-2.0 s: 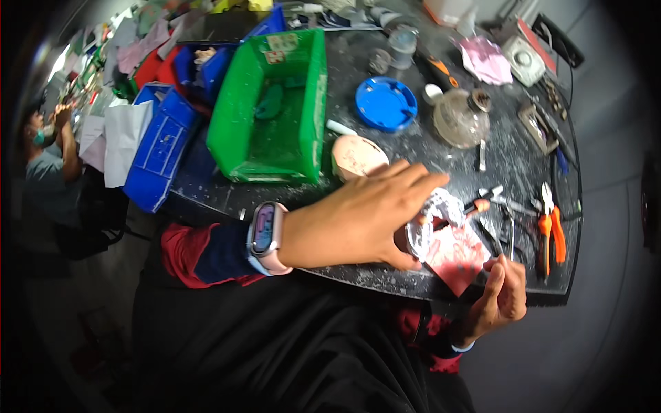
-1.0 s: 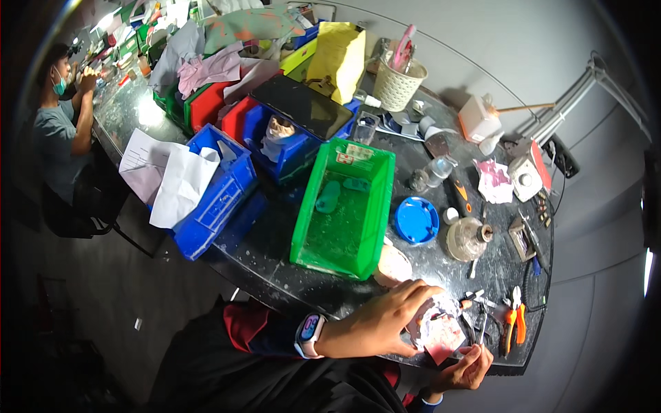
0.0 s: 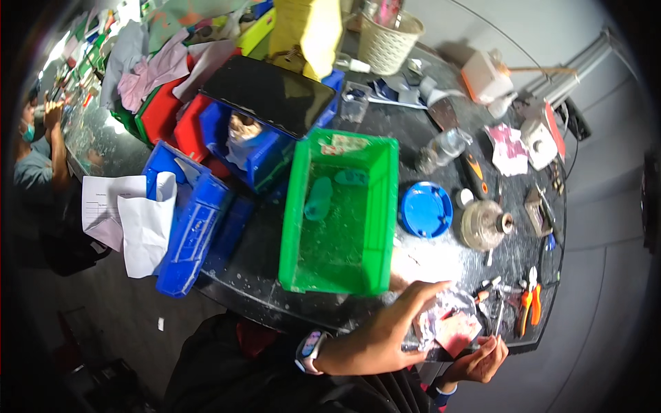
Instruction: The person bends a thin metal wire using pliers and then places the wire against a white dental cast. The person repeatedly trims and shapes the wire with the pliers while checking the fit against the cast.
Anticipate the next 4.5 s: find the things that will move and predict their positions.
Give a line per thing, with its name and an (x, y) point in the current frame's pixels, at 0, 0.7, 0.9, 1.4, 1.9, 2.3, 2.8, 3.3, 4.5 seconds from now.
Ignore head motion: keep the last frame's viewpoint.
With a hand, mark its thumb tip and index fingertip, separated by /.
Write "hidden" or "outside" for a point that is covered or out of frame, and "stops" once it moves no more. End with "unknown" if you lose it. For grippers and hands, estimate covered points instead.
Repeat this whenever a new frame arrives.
white dental cast: (440, 312) (461, 323) (462, 323) (465, 321) (464, 322) (463, 328) (460, 331) (459, 333) (466, 336)
left hand: (428, 348)/(446, 278) (438, 349)/(478, 305) (436, 344)/(481, 305) (448, 344)/(472, 319) (447, 348)/(469, 322) (447, 349)/(466, 327) (445, 351)/(461, 334) (442, 354)/(453, 336) (445, 346)/(460, 338)
right hand: (496, 343)/(494, 337) (458, 344)/(481, 343) (462, 344)/(484, 339) (464, 345)/(481, 338) (456, 355)/(480, 340) (449, 356)/(477, 344) (448, 353)/(464, 346) (447, 354)/(464, 347) (453, 356)/(469, 349)

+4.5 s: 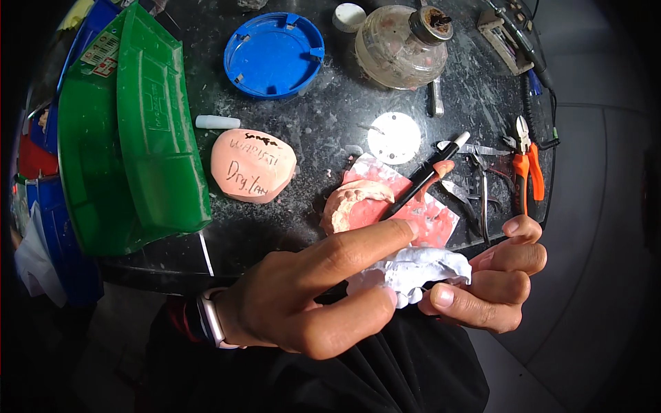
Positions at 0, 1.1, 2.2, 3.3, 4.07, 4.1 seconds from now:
white dental cast: (411, 271) (412, 272) (417, 285) (417, 283) (406, 217) (409, 216)
thin metal wire: (427, 290) (410, 295) (420, 304) (420, 302) (436, 308) (438, 309)
left hand: (381, 285)/(382, 292) (384, 294)/(391, 297) (384, 299)/(373, 297) (387, 294)/(384, 289) (375, 271)/(413, 186) (380, 272)/(416, 188)
right hand: (403, 299)/(422, 300) (389, 324)/(427, 300) (394, 316)/(433, 315) (406, 307)/(427, 313) (421, 309)/(451, 311) (425, 308)/(453, 311)

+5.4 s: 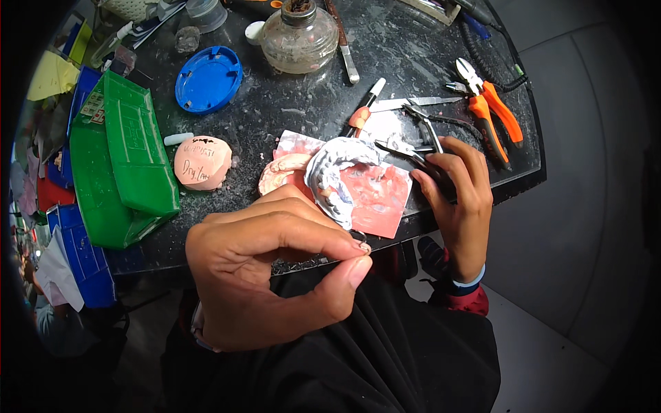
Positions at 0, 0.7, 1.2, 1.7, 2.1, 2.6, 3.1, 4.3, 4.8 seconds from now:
thin metal wire: (362, 241) (430, 268) (450, 301) (452, 309) (456, 318) (452, 309) (438, 315) (442, 311) (434, 305)
flat-jawed steel pliers: (417, 158) (457, 227) (455, 244) (455, 257) (452, 264) (446, 259) (431, 274) (441, 268) (436, 262)
left hand: (337, 257)/(340, 257) (376, 291)/(381, 284) (396, 313)/(395, 303) (400, 322)/(398, 311) (416, 328)/(417, 318) (416, 321)/(417, 309) (401, 325)/(399, 314) (404, 326)/(403, 318) (401, 320)/(396, 314)
right hand: (423, 174)/(439, 164) (425, 235)/(443, 218) (413, 255)/(427, 213) (410, 270)/(438, 227) (417, 233)/(431, 230) (401, 277)/(424, 233) (408, 304)/(398, 252) (413, 263)/(419, 237) (403, 243)/(417, 232)

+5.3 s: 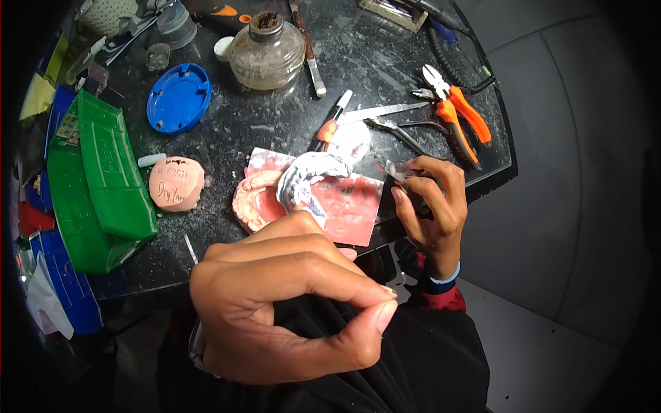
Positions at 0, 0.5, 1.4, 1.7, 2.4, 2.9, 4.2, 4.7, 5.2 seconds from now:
thin metal wire: (393, 288) (396, 272) (414, 298) (411, 298) (413, 304) (411, 314) (412, 316) (413, 323) (400, 321)
flat-jawed steel pliers: (401, 178) (385, 164) stops
narrow-nosed steel pliers: (395, 128) (401, 126) (408, 262) (410, 264) (412, 272) (404, 280) (406, 287) (408, 292) (404, 289)
left hand: (360, 305)/(354, 303) (359, 299)/(350, 292) (388, 315)/(366, 304) (382, 319)/(364, 306) (384, 328)/(372, 314) (382, 328)/(365, 316) (383, 332)/(368, 321) (389, 336)/(375, 328) (367, 339)/(359, 326)
right hand: (397, 193)/(407, 183) (407, 138)/(417, 130) (377, 291)/(384, 240) (374, 291)/(390, 241) (387, 291)/(394, 250) (380, 299)/(382, 253) (386, 305)/(380, 257) (388, 310)/(380, 257) (381, 300)/(387, 253)

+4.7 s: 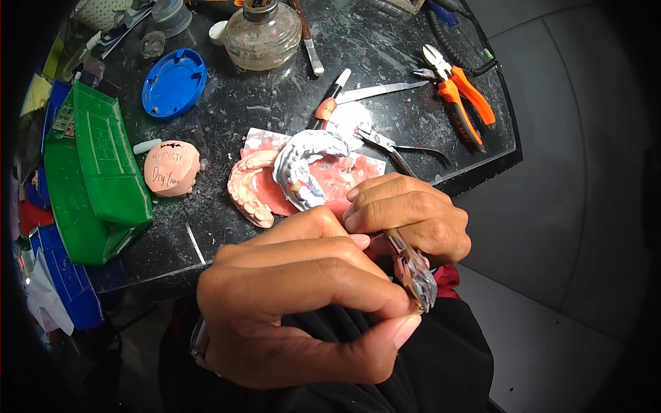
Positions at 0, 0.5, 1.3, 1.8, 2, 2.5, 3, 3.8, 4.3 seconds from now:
white dental cast: (302, 160) (302, 160) (302, 160) (302, 160) (302, 160) (302, 160) (302, 160) (340, 177) (350, 170)
thin metal wire: (419, 310) (405, 307) (404, 299) (391, 245) (373, 223) (352, 204) (360, 177) (364, 193) (384, 200)
narrow-nosed steel pliers: (414, 272) (410, 267) (410, 262) (431, 123) (416, 116) (403, 103) stops
left hand: (393, 324)/(378, 314) (370, 327)/(361, 313) (374, 323)/(358, 313) (382, 279)/(359, 268) (362, 262)/(356, 241) (332, 218)/(348, 197) (307, 230)/(245, 134) (333, 233)/(313, 133) (355, 245)/(332, 148)
right hand: (392, 295)/(383, 239) (385, 285)/(390, 234) (380, 284)/(390, 234) (433, 159)/(437, 141) (422, 137)/(425, 123) (344, 246)/(376, 210) (360, 201)/(379, 184) (370, 212)/(385, 187) (385, 215)/(397, 190)

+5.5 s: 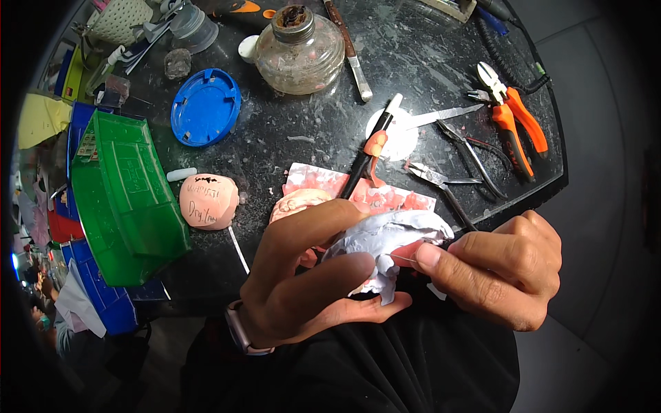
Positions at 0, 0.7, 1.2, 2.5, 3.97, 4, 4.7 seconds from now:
white dental cast: (388, 241) (389, 252) (394, 259) (400, 269) (399, 275) stops
thin metal wire: (404, 258) (413, 264) (422, 272) (413, 296) (420, 297) stops
left hand: (388, 278)/(384, 269) (397, 300)/(362, 280) (404, 307)/(358, 278) (397, 297)/(382, 310) (394, 295)/(363, 316) (395, 295)/(364, 317) (380, 292)/(380, 320)
right hand: (419, 266)/(427, 250) (422, 269)/(431, 259) (427, 266)/(439, 264) (412, 298)/(426, 292) (413, 293)/(436, 281) (413, 293)/(436, 282) (413, 293)/(426, 285)

